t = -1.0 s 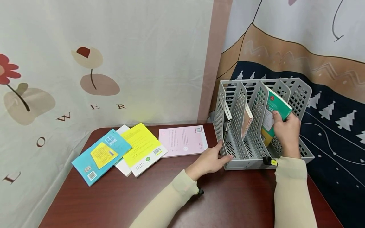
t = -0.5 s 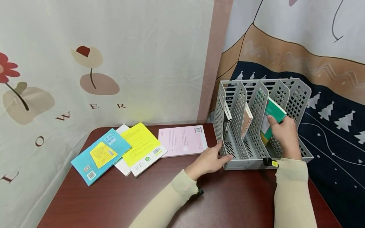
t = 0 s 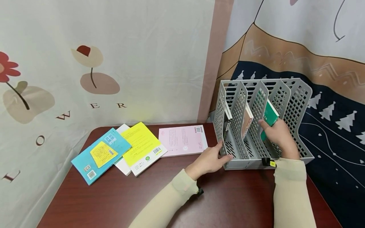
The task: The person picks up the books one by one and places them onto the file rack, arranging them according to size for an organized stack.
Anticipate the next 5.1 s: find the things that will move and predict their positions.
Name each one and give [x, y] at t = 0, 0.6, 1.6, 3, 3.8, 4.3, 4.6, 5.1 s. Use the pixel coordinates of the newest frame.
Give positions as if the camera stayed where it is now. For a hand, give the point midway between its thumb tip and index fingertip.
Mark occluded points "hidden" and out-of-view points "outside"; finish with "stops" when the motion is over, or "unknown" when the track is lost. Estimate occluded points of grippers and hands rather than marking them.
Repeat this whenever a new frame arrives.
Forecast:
blue book with yellow label: [102, 156] [102, 156] [102, 156] [102, 156] [103, 156] [102, 156] [105, 158] [116, 159]
left hand: [223, 148] [222, 147] [192, 145] [78, 159] [71, 167] [70, 167] [73, 167] [86, 163]
right hand: [258, 120] [280, 103] [198, 138] [132, 146] [121, 142] [117, 145] [121, 144] [127, 145]

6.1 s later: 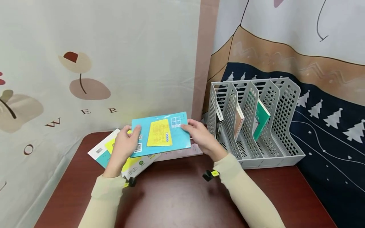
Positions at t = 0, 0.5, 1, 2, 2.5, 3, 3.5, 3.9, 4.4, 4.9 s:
blue book with yellow label: [160, 134] [181, 134] [182, 141] [177, 142] [185, 138] [187, 145] [189, 151] [191, 153] [204, 145] [232, 134]
left hand: [133, 128] [155, 126] [153, 125] [156, 137] [163, 136] [168, 145] [172, 138] [174, 142] [182, 151] [192, 154]
right hand: [174, 125] [195, 123] [193, 127] [192, 128] [194, 124] [194, 125] [191, 130] [191, 131] [205, 124] [238, 113]

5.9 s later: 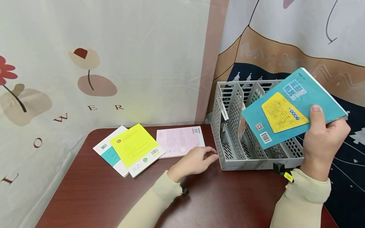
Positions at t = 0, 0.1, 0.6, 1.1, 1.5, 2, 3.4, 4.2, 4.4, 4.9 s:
blue book with yellow label: [288, 110] [291, 108] [288, 102] [263, 105] [256, 108] [257, 108] [247, 114] [245, 120] stops
left hand: [212, 156] [215, 155] [219, 151] stops
right hand: [312, 101] [316, 101] [306, 97] [270, 100] [258, 103] [261, 103] [250, 116] [247, 109] stops

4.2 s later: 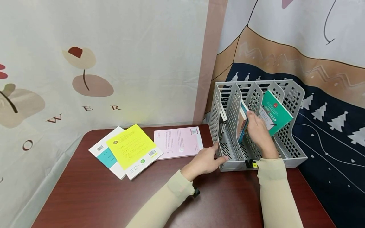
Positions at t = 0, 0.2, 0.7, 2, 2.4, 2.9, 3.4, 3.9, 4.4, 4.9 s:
left hand: [218, 149] [217, 149] [218, 149] [208, 142] [185, 137] [163, 135] [143, 140] [120, 137] [114, 134] [114, 135]
right hand: [245, 110] [245, 111] [244, 112] [219, 129] [198, 136] [181, 144] [169, 152] [148, 174] [145, 171] [145, 167]

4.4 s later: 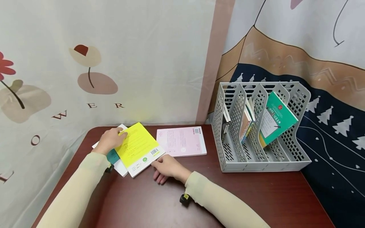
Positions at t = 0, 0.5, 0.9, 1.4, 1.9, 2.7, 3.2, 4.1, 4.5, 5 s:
yellow book: [137, 149] [138, 150] [138, 152] [140, 154] [144, 158] [153, 161] [166, 151] [183, 124] [182, 126] [183, 133]
left hand: [118, 132] [117, 133] [116, 135] [119, 136] [127, 134] [138, 132] [147, 126] [167, 122] [167, 122] [169, 126]
right hand: [147, 169] [147, 165] [149, 166] [156, 169] [161, 164] [167, 154] [170, 146] [191, 125] [188, 126] [196, 122]

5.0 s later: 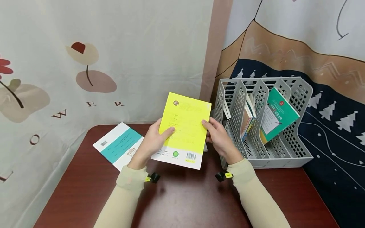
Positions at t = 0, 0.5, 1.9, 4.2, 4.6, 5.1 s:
yellow book: [182, 130] [188, 141] [204, 129] [325, 103] [318, 101] [289, 106]
left hand: [169, 124] [176, 131] [181, 135] [221, 143] [221, 146] [221, 146]
right hand: [196, 119] [199, 118] [217, 111] outside [345, 103] [299, 100]

